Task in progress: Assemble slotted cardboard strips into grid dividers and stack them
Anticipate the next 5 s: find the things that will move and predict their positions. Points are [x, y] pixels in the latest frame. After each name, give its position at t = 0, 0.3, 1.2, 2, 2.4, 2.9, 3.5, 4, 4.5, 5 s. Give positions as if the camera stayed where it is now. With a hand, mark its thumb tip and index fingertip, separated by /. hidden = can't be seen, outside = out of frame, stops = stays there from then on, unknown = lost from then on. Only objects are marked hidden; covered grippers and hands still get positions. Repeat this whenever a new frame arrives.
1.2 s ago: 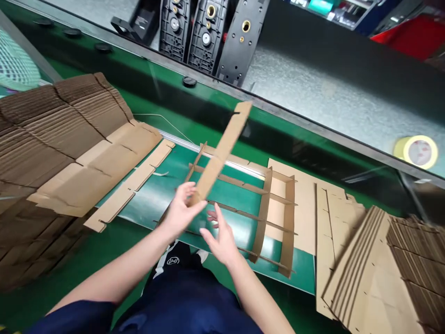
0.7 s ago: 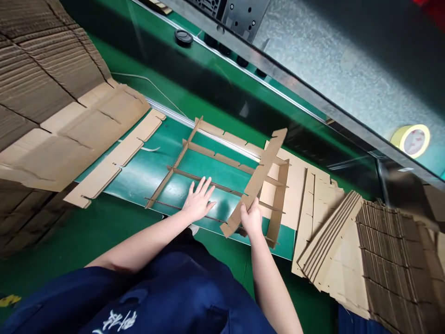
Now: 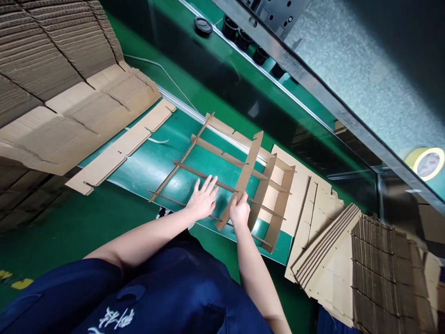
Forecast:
slotted cardboard strip: [123, 147] [123, 147] [123, 147] [123, 147] [123, 147] [123, 147] [123, 147] [123, 147] [128, 141] [197, 199]
left hand: [216, 202]/[219, 188] [223, 210]/[221, 189] [229, 226]/[227, 202] [229, 225]/[231, 202] [228, 226]/[235, 206] [226, 225]/[234, 207] [225, 223]/[232, 207] [219, 208]/[225, 196] [129, 154]/[115, 140] [185, 200]/[201, 197]
right hand: [237, 198]/[243, 193] [235, 198]/[242, 193] [248, 173]/[247, 177] [251, 162]/[260, 153] [251, 162]/[259, 154] [248, 161]/[256, 153] [248, 157]/[249, 152] [243, 170]/[248, 159] [231, 191]/[234, 182] [233, 206]/[239, 194]

